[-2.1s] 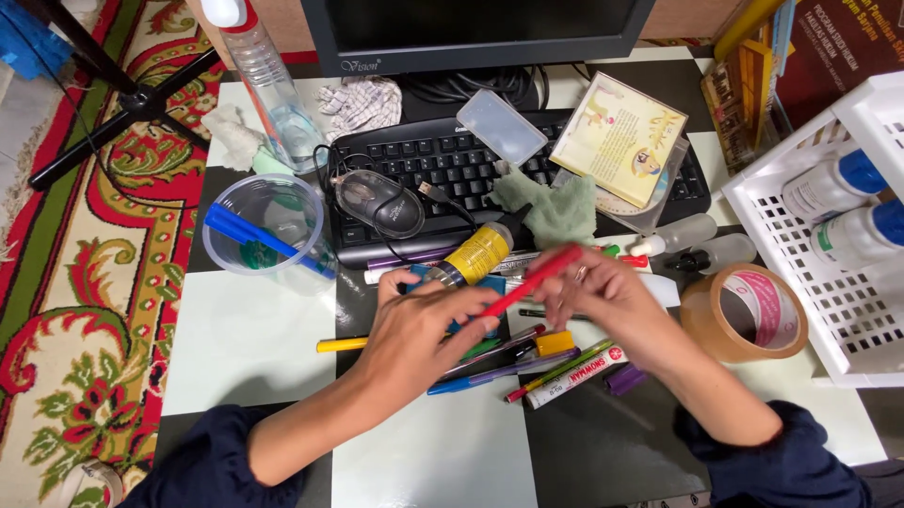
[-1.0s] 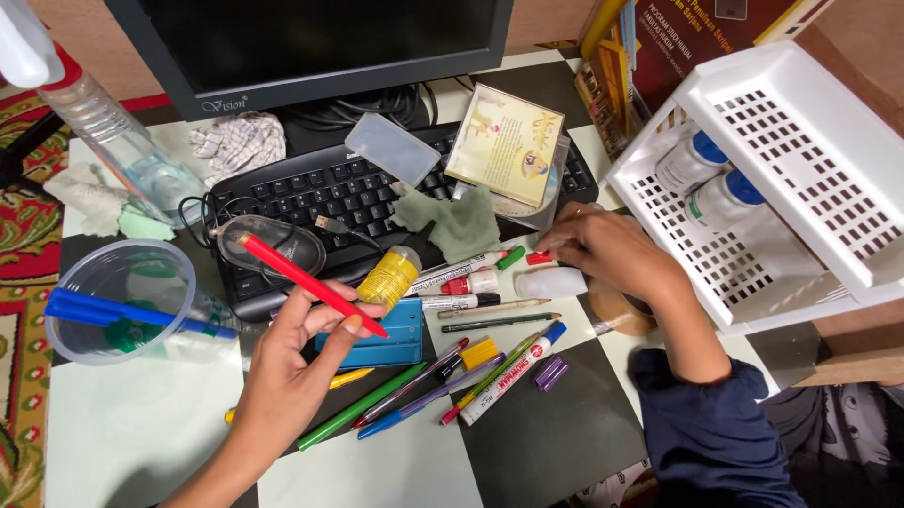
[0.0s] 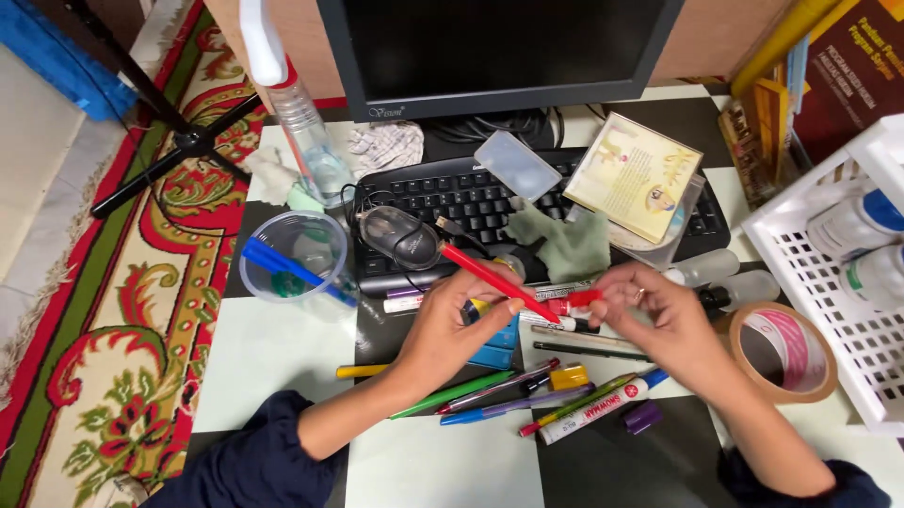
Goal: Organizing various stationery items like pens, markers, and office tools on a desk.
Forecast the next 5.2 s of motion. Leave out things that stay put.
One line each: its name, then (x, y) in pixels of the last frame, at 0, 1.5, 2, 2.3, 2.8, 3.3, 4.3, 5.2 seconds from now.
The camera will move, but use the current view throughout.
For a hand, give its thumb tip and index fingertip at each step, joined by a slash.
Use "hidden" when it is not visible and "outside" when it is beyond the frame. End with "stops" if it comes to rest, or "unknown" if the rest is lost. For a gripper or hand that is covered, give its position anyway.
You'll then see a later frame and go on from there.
red felt-tip pen: (499, 282) (467, 268) (421, 290) (407, 295) (400, 293) (403, 295) (405, 300) (421, 307)
red marker cap: (583, 298) (559, 307) (543, 313) stops
clear bottle with yellow label: (497, 278) (497, 278) (497, 278) (481, 294) (496, 229) (507, 246) stops
blue hole punch: (493, 339) (493, 339) (493, 339) (493, 339) (493, 339) (474, 329) (581, 210) (582, 213)
left hand: (517, 308)/(515, 286) (491, 290)/(487, 274) (447, 310)/(444, 293) (433, 314)/(428, 290) (430, 311)/(423, 291) (431, 312)/(426, 291) (438, 316)/(431, 298) (445, 322)/(447, 303)
right hand: (602, 309)/(598, 295) (580, 319)/(578, 301) (556, 322)/(552, 301) (510, 303)/(475, 267) (517, 253)/(517, 203) (492, 350)/(489, 308) (614, 209)/(615, 195) (598, 242)/(596, 224)

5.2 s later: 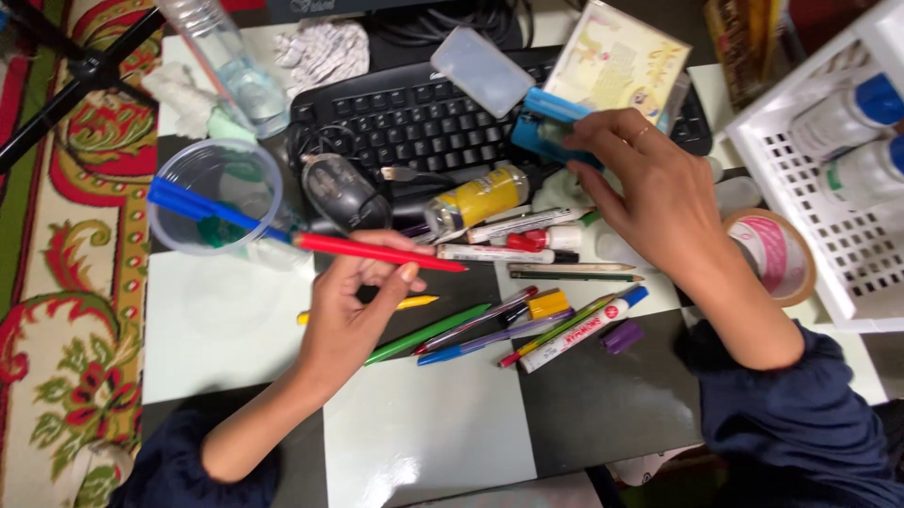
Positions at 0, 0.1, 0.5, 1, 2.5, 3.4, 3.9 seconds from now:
red felt-tip pen: (380, 254) (388, 254) (407, 264) (426, 271) (562, 223) (542, 239) (561, 218)
clear bottle with yellow label: (480, 198) (480, 198) (480, 198) (480, 198) (462, 174) (459, 224) (459, 224)
yellow felt-tip pen: (388, 305) (388, 305) (388, 305) (388, 305) (388, 305) (388, 305) (414, 308)
left hand: (409, 269)/(409, 246) (407, 270)/(414, 249) (420, 278)/(425, 264) (436, 288)/(439, 262) (439, 215)/(419, 165) (414, 248)/(431, 217) (393, 318)/(392, 301)
right hand: (579, 163)/(576, 141) (567, 182)/(561, 161) (544, 242)/(534, 225) (490, 301)/(480, 272) (626, 236)/(617, 211) (600, 243)/(598, 224) (606, 224)/(608, 203)

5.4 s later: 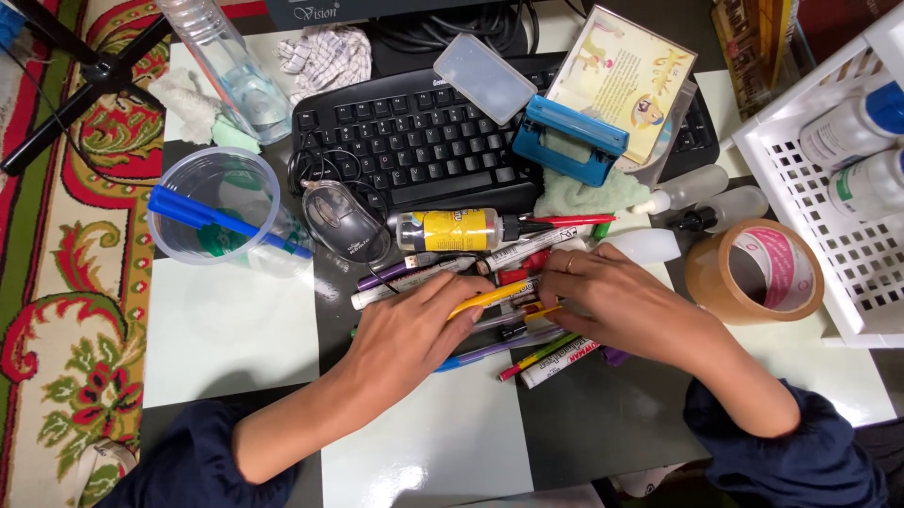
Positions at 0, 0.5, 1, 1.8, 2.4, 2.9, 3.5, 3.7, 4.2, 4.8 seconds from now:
yellow felt-tip pen: (487, 298) (481, 306) (485, 312) (492, 309) (490, 317) (493, 294) (309, 170) (255, 204) (256, 195) (268, 209)
yellow pen cap: (540, 310) (559, 287) (549, 293) (524, 302) (512, 310) (532, 279) (351, 117) (252, 164) (236, 178) (250, 181)
left hand: (475, 316)/(484, 290) (474, 321)/(481, 295) (476, 327)/(485, 302) (476, 329)/(475, 299) (475, 332)/(471, 323) (450, 327)/(460, 293) (214, 261)/(163, 215) (232, 249)/(192, 230) (247, 252)/(210, 236) (426, 306)/(436, 258)
right hand: (559, 322)/(550, 302) (578, 297)/(559, 276) (558, 312)/(536, 286) (529, 307)/(507, 286) (520, 322)/(502, 299) (539, 294)/(522, 268) (327, 141)/(306, 88) (218, 189)/(185, 145) (229, 199)/(191, 154) (554, 204)/(538, 186)

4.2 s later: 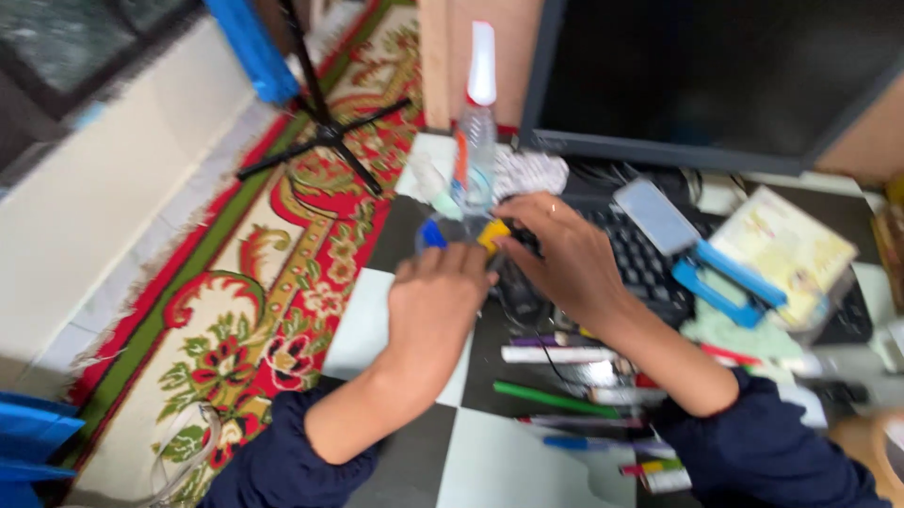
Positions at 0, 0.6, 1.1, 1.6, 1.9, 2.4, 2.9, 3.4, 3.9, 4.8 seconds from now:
red marker cap: (652, 382) (652, 382) hidden hidden hidden (656, 378) (652, 332) (644, 338) (643, 342) (661, 353)
white Snowman marker with red tip: (672, 360) (672, 360) (672, 360) (672, 360) (672, 360) (667, 362) (693, 348) (759, 369) (745, 379) (762, 368)
left hand: (490, 283)/(476, 264) (600, 370)/(624, 333) (644, 402)/(688, 382) (626, 390)/(636, 379) (607, 380)/(630, 376) (651, 385)/(660, 378) (650, 335)/(661, 313) (643, 342)/(643, 334) (646, 345)/(648, 336) (678, 363)/(689, 342)
right hand: (503, 245)/(500, 212) (729, 323)/(718, 305) (763, 379)/(752, 366) (772, 361)/(763, 346) (761, 355)/(755, 340) (719, 375)/(694, 348) (716, 375)/(714, 351) (748, 372)/(751, 357) (727, 380)/(721, 360) (750, 370)/(725, 360)

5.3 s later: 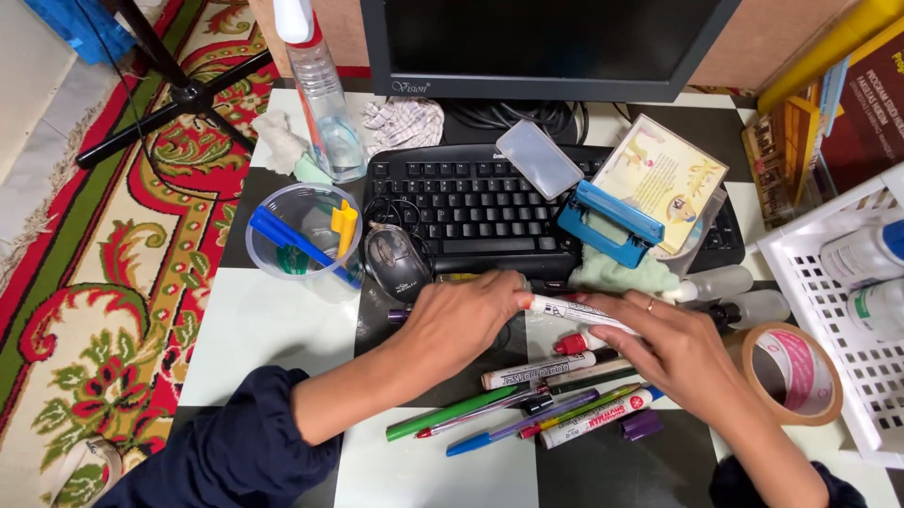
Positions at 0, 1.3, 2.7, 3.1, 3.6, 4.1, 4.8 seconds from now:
red marker cap: (524, 301) (524, 323) (517, 288) (340, 172) (291, 184) (306, 202) (326, 225)
white Snowman marker with red tip: (582, 315) (578, 331) (584, 317) (400, 215) (329, 228) (319, 263) (319, 263)
green felt-tip pen: (452, 412) (452, 412) (452, 412) (452, 412) (452, 412) (452, 412) (490, 386)
left hand: (524, 297)/(505, 297) (531, 291)/(498, 328) (499, 330)/(507, 310) (259, 224)/(264, 164) (245, 198)/(242, 179) (265, 220)/(249, 184) (489, 424)/(492, 396)
right hand: (599, 338)/(589, 299) (619, 345)/(589, 313) (582, 341)/(578, 304) (378, 278)/(377, 253) (296, 256)/(309, 240) (338, 237)/(329, 207) (581, 365)/(574, 338)

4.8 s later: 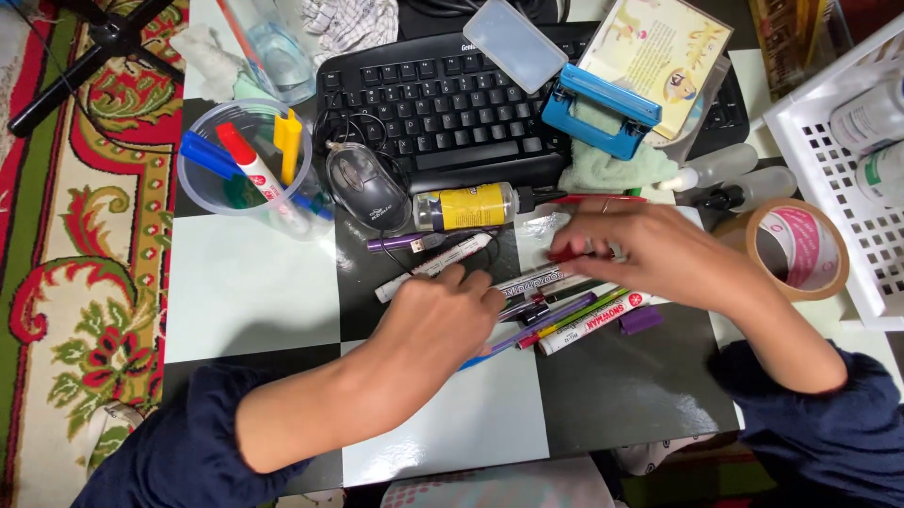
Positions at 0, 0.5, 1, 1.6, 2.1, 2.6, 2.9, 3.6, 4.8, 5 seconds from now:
green felt-tip pen: (472, 306) (498, 282) (505, 290) (563, 351) (540, 291) (563, 261) (550, 259) (550, 245) (535, 260) (551, 261)
green pen cap: hidden hidden hidden hidden hidden (631, 195) (624, 194) (614, 239) (578, 258) (578, 264)
white Snowman marker with blue cap: (596, 322) (596, 322) (596, 322) (600, 316) (580, 285) (584, 298) stops
blue-capped ballpoint pen: (527, 330) (527, 330) (527, 330) (569, 305) (576, 292) (589, 271) stops
left hand: (471, 342)/(472, 314) (466, 301)/(462, 289) (481, 312)/(474, 277) (540, 395)/(532, 335) (486, 305)/(507, 285) (548, 276)/(534, 276) (540, 273)/(539, 258) (528, 269)/(545, 231) (531, 277)/(541, 248) (517, 278)/(548, 246)
right hand: (563, 271)/(555, 244) (570, 255)/(570, 227) (707, 205)/(703, 185) (671, 324)/(667, 290) (633, 279)/(638, 259) (632, 213)/(652, 193) (617, 209)/(646, 194) (624, 250)/(617, 232) (588, 270)/(583, 248) (590, 265)/(579, 254)

